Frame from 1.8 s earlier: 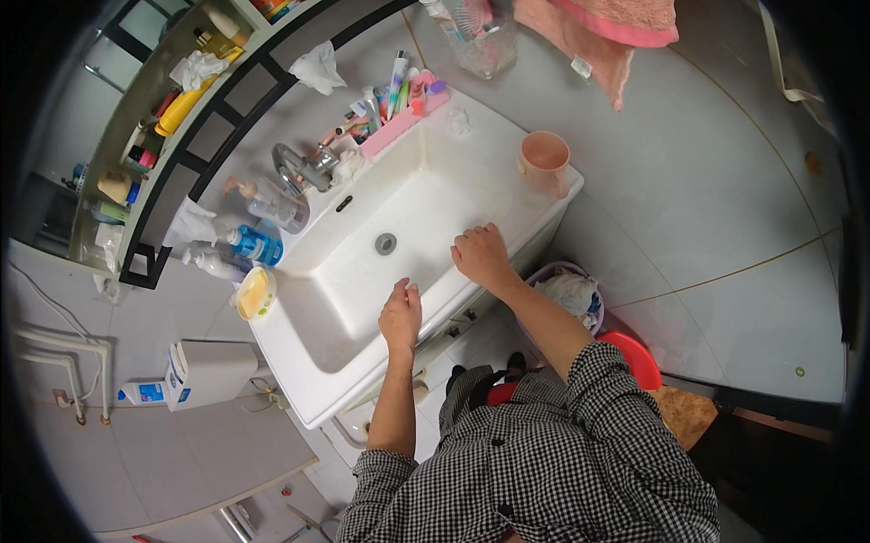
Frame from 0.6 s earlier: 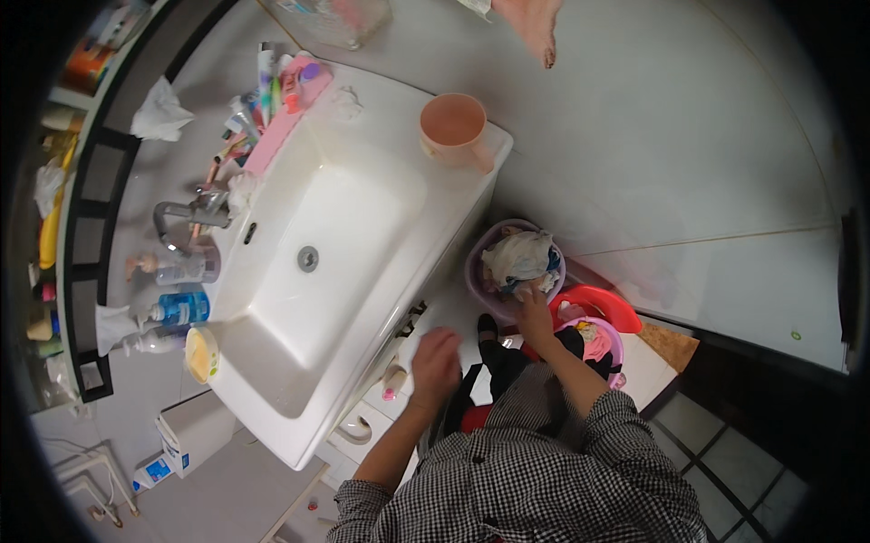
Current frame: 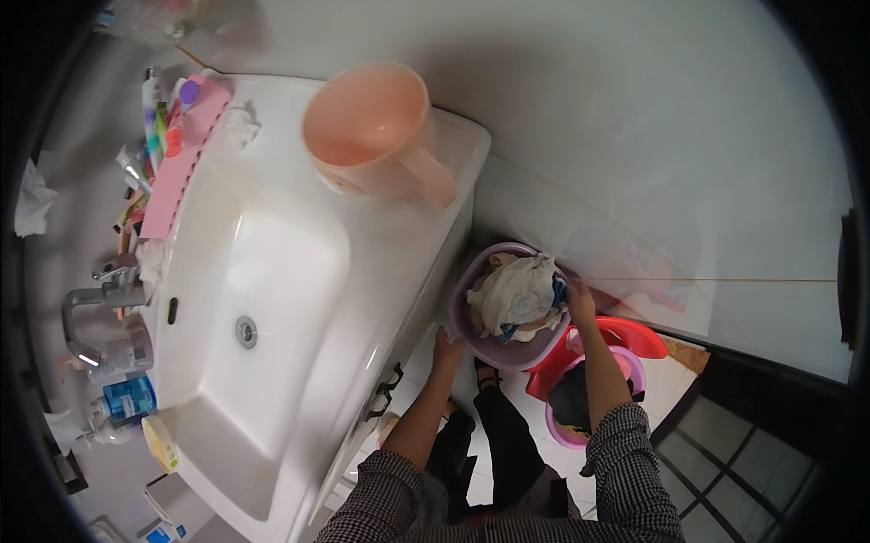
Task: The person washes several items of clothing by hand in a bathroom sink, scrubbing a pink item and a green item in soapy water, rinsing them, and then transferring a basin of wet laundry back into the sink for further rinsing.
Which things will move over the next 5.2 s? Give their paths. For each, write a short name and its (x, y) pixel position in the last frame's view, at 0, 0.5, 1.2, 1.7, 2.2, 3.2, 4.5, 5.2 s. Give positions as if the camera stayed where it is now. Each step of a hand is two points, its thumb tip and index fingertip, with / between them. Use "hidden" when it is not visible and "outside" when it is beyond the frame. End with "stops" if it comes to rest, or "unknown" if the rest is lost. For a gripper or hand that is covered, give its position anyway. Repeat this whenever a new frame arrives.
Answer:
purple plastic basin: (511, 307) (508, 329) (497, 450) (258, 528) outside outside outside outside
white and blue garment: (519, 293) (509, 303) (478, 522) outside outside outside (180, 537) outside
peach garment: hidden (524, 346) (568, 468) (321, 522) (250, 533) outside outside (247, 529)
white garment: hidden hidden hidden hidden (303, 511) (307, 530) (298, 519) (297, 499)
small brown cloth item: hidden hidden hidden hidden (323, 517) hidden (322, 540) (317, 507)
chrome faucet handle: (120, 269) (120, 269) (120, 269) (120, 269) (120, 269) (120, 269) (116, 268) (96, 301)
left hand: (456, 338)/(440, 328) (449, 347)/(446, 345) (397, 474)/(396, 472) (237, 542)/outside outside outside (211, 542)/(193, 538) outside/(209, 540)
right hand: (565, 287)/(572, 275) (566, 313)/(566, 304) (633, 405)/(637, 397) (296, 478)/(285, 463) (264, 486)/(250, 468) (299, 338)/(270, 324) (153, 243)/(144, 234) (193, 533)/(170, 522)

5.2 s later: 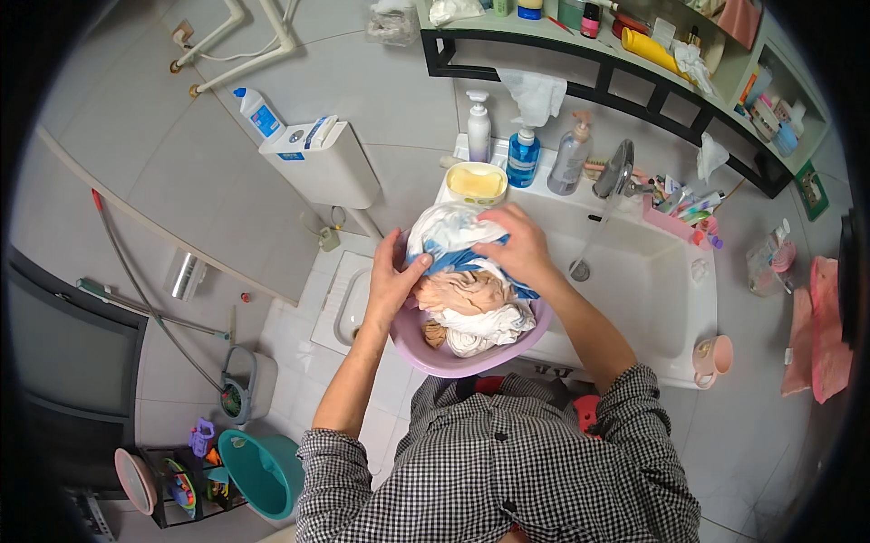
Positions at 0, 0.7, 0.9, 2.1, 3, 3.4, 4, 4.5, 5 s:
purple plastic basin: (466, 299) (459, 294) (464, 291) (599, 252) (645, 422) (613, 455) (610, 435) (612, 422) (612, 422)
white and blue garment: (459, 239) (592, 293) stops
peach garment: (459, 291) (454, 269) (459, 262) (652, 308) stops
small pink garment: hidden (413, 293) (412, 289) (617, 272) (606, 272) stops
white garment: (483, 329) (472, 330) (467, 330) (580, 313) (592, 315) stops
white garment with red trim: hidden hidden hidden (550, 289) (538, 282) (538, 282) (538, 282) (538, 282) (553, 269)
small brown cloth item: (434, 333) (435, 335) (433, 332) hidden (517, 306) stops
left hand: (424, 258)/(399, 232) (396, 296)/(396, 277) (392, 291)/(388, 279) (528, 267)/(529, 269) (595, 387)/(594, 373) (529, 435)/(530, 422) (547, 412)/(540, 399) (558, 436)/(562, 431) (543, 282)/(551, 272)
right hand: (478, 248)/(481, 221) (496, 328)/(489, 265) (481, 328)/(463, 277) (614, 306)/(635, 282) (641, 461)/(646, 460) (537, 489)/(538, 489) (544, 454)/(544, 454) (553, 455)/(556, 457) (599, 375)/(597, 374)

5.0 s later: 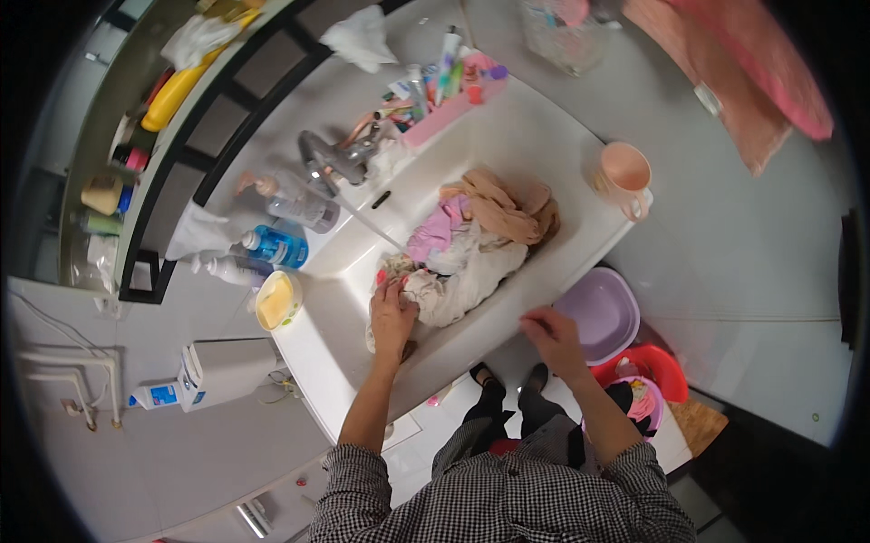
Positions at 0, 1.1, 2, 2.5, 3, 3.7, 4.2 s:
peach garment: (508, 208) (495, 197) (515, 192) (514, 191) (467, 175) stops
small pink garment: (436, 229) (428, 216) (501, 165) (489, 168) (496, 174) stops
white garment: (469, 278) (469, 278) (469, 278) (469, 278) (469, 278) (469, 278) (427, 289)
white garment with red trim: (396, 282) (388, 266) (403, 263) (403, 265) (401, 268) (384, 235) (372, 296)
left hand: (402, 298)/(398, 284) (395, 292)/(386, 279) (359, 279)/(342, 279) (402, 309)/(394, 302) (385, 308)/(376, 302) (318, 294)/(316, 272) (346, 307)/(348, 298)
right hand: (524, 324)/(523, 322) (438, 239)/(430, 211) (503, 198)/(512, 160) (493, 200)/(505, 162) (419, 253)/(416, 240) (428, 183)/(426, 174) (483, 289)/(472, 274)

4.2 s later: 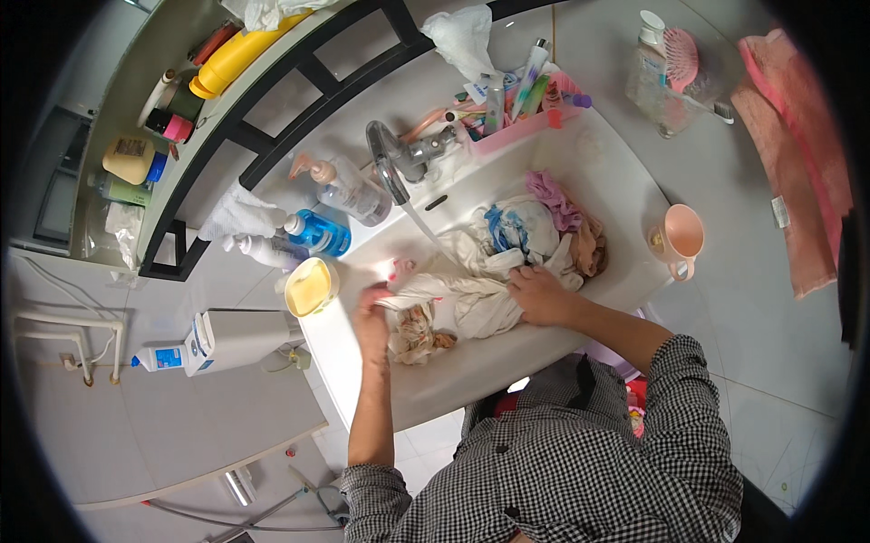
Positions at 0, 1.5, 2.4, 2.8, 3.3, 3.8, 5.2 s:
white and blue garment: (514, 229) (510, 271) (492, 315) (497, 305) (492, 310) (469, 331) (433, 307)
peach garment: (587, 247) (587, 247) (587, 247) (564, 244) (525, 275) (433, 242) (433, 242)
small pink garment: (553, 201) (549, 233) (489, 292) (513, 238) hidden hidden hidden
white garment: (469, 301) (420, 264) (445, 252) (427, 256) (478, 232) (490, 224) (505, 250)
white garment with red trim: (415, 301) (403, 337) (403, 337) (403, 337) (403, 337) (387, 345) hidden
left hand: (382, 304)/(386, 297) (444, 283)/(430, 262) (431, 291)/(423, 282) (379, 242)/(384, 244) (489, 323)/(470, 291) (438, 330)/(428, 315) (419, 298)/(386, 273)
right hand: (519, 308)/(511, 292) (521, 269)/(517, 260) (464, 349)/(460, 341) (545, 234)/(546, 225) (519, 255)/(515, 240) (497, 243)/(489, 216) (471, 280)/(468, 248)

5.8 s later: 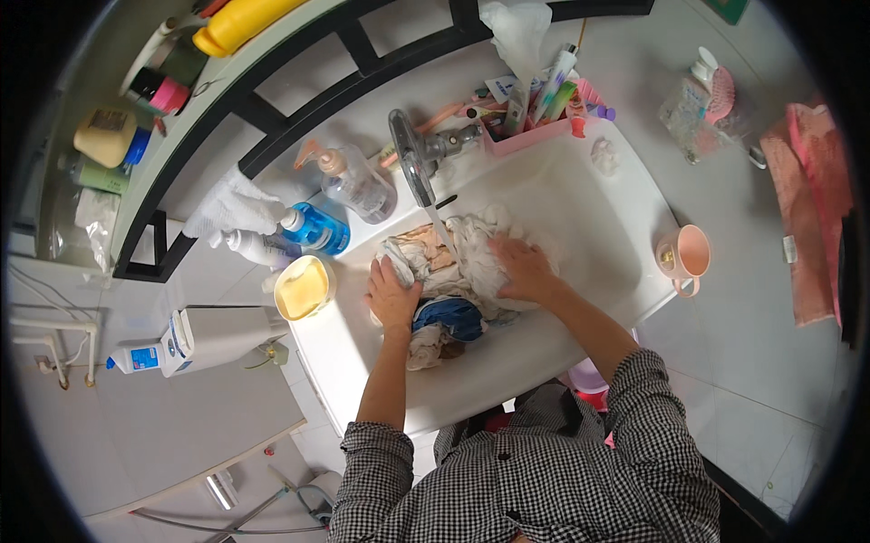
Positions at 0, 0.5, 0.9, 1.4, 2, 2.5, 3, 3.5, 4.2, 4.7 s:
white and blue garment: (435, 305) (417, 302) stops
white garment: (496, 255) (513, 274) (524, 272) (527, 273) (510, 264) (518, 280) (508, 288) (496, 287) (476, 284) (509, 307)
left hand: (417, 285)/(382, 260) (470, 284)/(471, 269) (498, 330)/(485, 321) (519, 316)/(496, 286) (517, 301)/(490, 273) (492, 229)/(483, 224) (489, 254)/(479, 257) (481, 243)/(475, 248) (472, 241)/(469, 235) (507, 291)/(498, 282)
right hand: (498, 290)/(493, 242) (549, 283)/(547, 259) (535, 231)/(537, 204) (494, 302)/(496, 284) (491, 271)/(498, 257) (522, 227)/(524, 227) (490, 240)/(496, 240) (492, 240)/(498, 239) (496, 254)/(498, 252) (497, 294)/(501, 286)

